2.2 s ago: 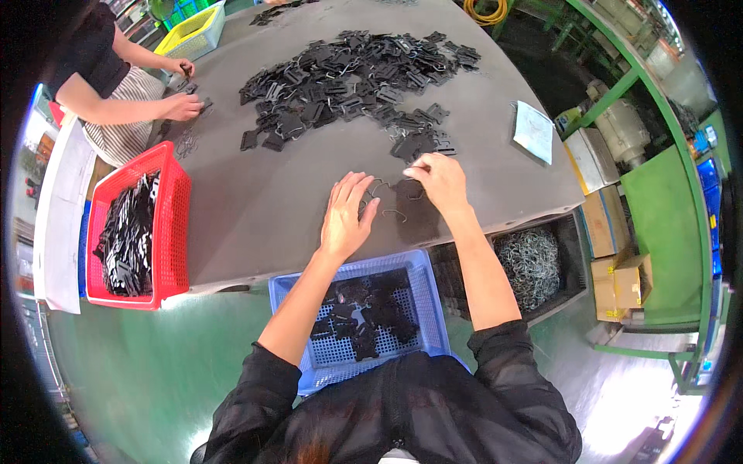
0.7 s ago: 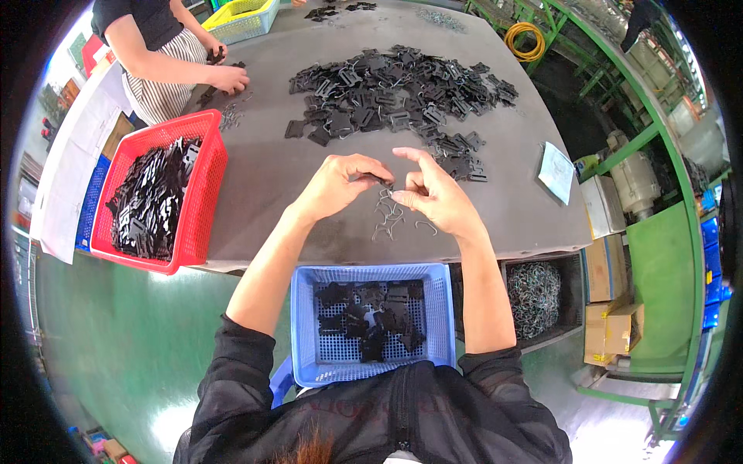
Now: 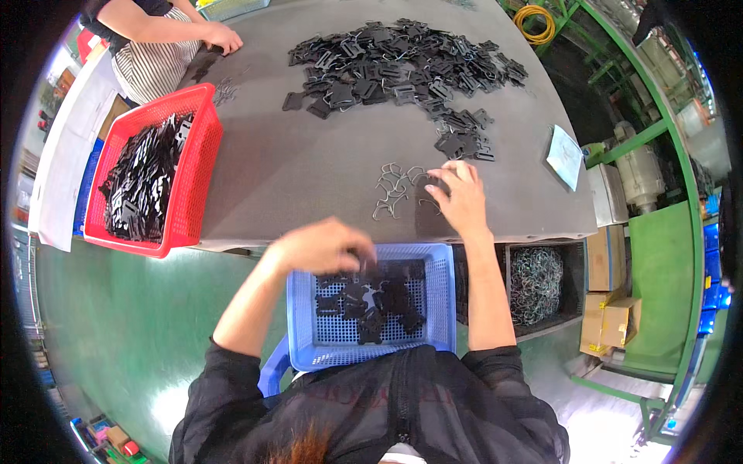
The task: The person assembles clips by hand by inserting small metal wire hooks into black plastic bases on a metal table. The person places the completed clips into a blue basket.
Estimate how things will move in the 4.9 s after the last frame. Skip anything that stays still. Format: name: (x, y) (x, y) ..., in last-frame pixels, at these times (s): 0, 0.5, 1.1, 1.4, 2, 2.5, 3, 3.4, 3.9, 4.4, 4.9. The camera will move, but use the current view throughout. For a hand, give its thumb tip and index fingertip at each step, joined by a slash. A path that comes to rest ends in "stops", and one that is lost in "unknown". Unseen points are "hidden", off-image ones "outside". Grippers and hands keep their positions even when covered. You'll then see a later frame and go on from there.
bunch of metal wire hooks: (394, 189) (418, 187) hidden hidden hidden hidden hidden hidden hidden hidden hidden
bunch of black buckles with hooks: (464, 136) (464, 136) (463, 132) (411, 164) hidden hidden hidden hidden hidden hidden hidden
black plastic buckle: hidden (482, 117) (482, 117) (482, 117) (482, 117) (431, 138) (428, 146) hidden hidden hidden hidden
left hand: (356, 267)/(374, 257) (385, 276)/(389, 262) (475, 148)/(476, 128) (407, 163)/(420, 156) (412, 118)/(410, 101) (377, 108)/(379, 108) (396, 120)/(395, 111) (408, 164)/(408, 150) (373, 126)/(374, 119) (330, 162)/(332, 150) (346, 123)/(347, 120)
right hand: (426, 188)/(430, 167) (394, 188)/(390, 165) (548, 260)/(553, 246) (425, 218)/(428, 196) (547, 242)/(551, 231) (431, 153)/(432, 134) (422, 120)/(425, 118) (454, 144)/(459, 148) (401, 168)/(415, 145) (384, 225)/(383, 219) (391, 140)/(398, 139)

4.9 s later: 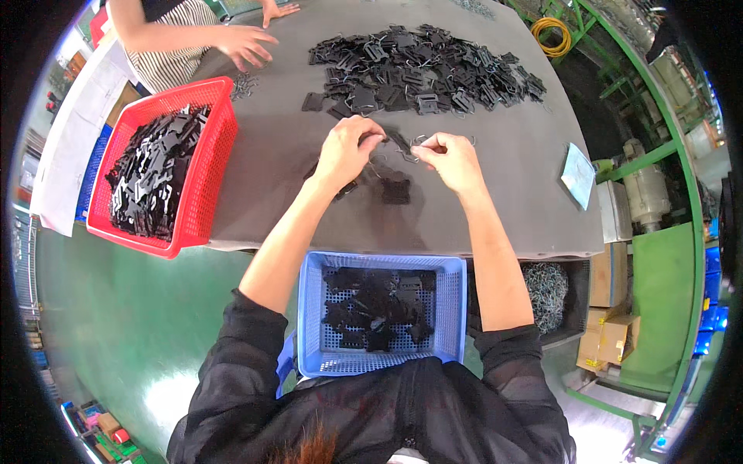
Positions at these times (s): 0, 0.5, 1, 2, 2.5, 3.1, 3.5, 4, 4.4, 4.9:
black plastic buckle: hidden hidden hidden hidden (342, 186) (342, 186) (342, 186) (356, 178) (358, 195) (344, 198)
left hand: (370, 128)/(371, 125) (394, 120)/(398, 120) (407, 125)/(413, 127) (374, 137)/(374, 126) (350, 148)/(345, 144) (357, 140)/(344, 142) (357, 142)/(349, 150) (328, 160)/(326, 157) (346, 196)/(342, 186) (346, 171)/(344, 159)
right hand: (415, 149)/(421, 149) (438, 149)/(445, 145) (420, 143)/(427, 137) (420, 151)/(430, 155) (450, 180)/(456, 171) (392, 161)/(405, 147) (381, 184)/(386, 176) (367, 161)/(370, 156) (421, 189)/(425, 177) (367, 159)/(366, 130)

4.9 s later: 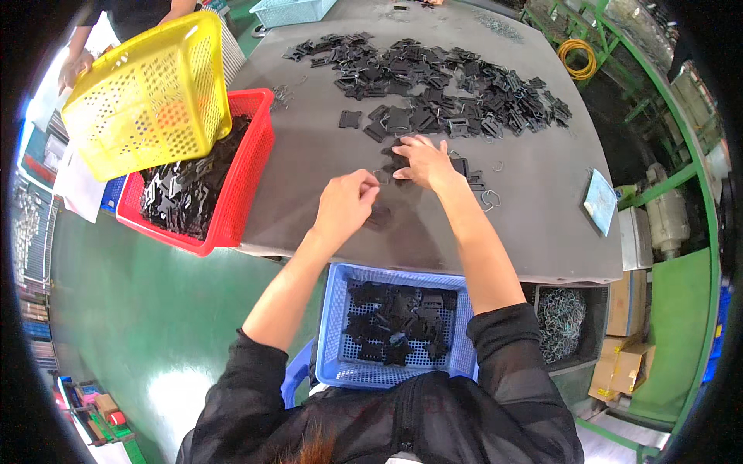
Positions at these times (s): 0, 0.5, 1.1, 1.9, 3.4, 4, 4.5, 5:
bunch of metal wire hooks: (489, 200) (489, 200) (489, 200) (489, 200) (455, 187) hidden hidden hidden
bunch of black buckles with hooks: hidden hidden hidden hidden (463, 123) (463, 123) (463, 123) (425, 120)
left hand: (378, 190)/(377, 178) (362, 191)/(356, 179) (405, 234)/(407, 222) (405, 234)/(399, 237) (430, 200)/(440, 182) (413, 282)/(424, 272) (364, 153)/(360, 137) (373, 138)/(361, 121)
right hand: (399, 179)/(399, 151) (396, 183)/(393, 151) (447, 221)/(450, 208) (428, 268)/(425, 249) (475, 182)/(466, 173) (466, 186)/(471, 166) (581, 275)/(590, 266) (416, 114)/(424, 100)

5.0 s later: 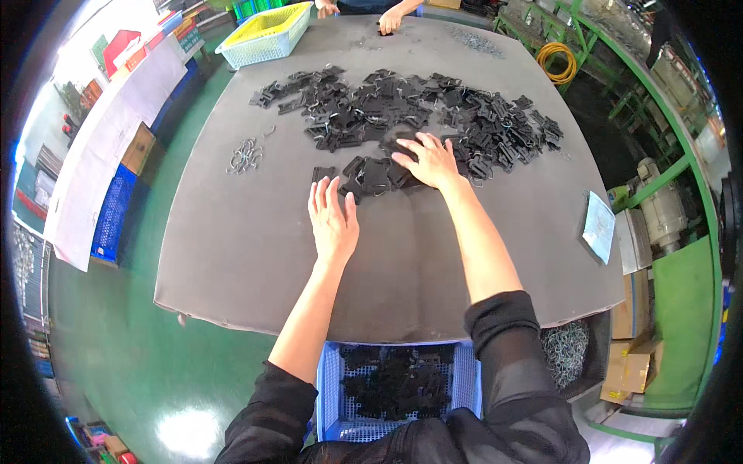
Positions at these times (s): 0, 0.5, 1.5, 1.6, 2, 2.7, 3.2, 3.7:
bunch of black buckles with hooks: (409, 166) (449, 238) (465, 237) (466, 235) (461, 229) (486, 272) (516, 294) (516, 294)
left hand: (352, 195)/(338, 177) (349, 195)/(344, 182) (350, 204)/(358, 192) (349, 205)/(358, 192) (349, 206)/(358, 193) (352, 211)/(364, 198) (352, 211)/(364, 200) (379, 231)/(394, 218)
right hand: (398, 160)/(406, 141) (443, 208)/(444, 198) (467, 207)/(467, 201) (467, 206)/(468, 202) (481, 206)/(486, 192) (516, 224)/(514, 221) (487, 237)/(488, 228) (517, 227)/(519, 216)

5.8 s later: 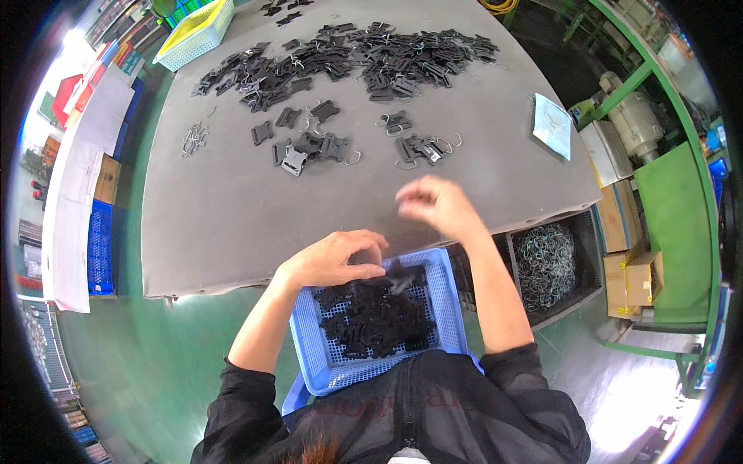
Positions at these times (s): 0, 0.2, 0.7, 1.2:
black plastic buckle: hidden (436, 150) (428, 139) (388, 171)
left hand: (377, 269)/(375, 256) (366, 219)/(371, 217) (350, 206)/(357, 207) (352, 207)/(359, 206)
right hand: (408, 208)/(406, 196) (432, 134)/(438, 134) (424, 127)/(428, 124) (392, 154)/(391, 146)

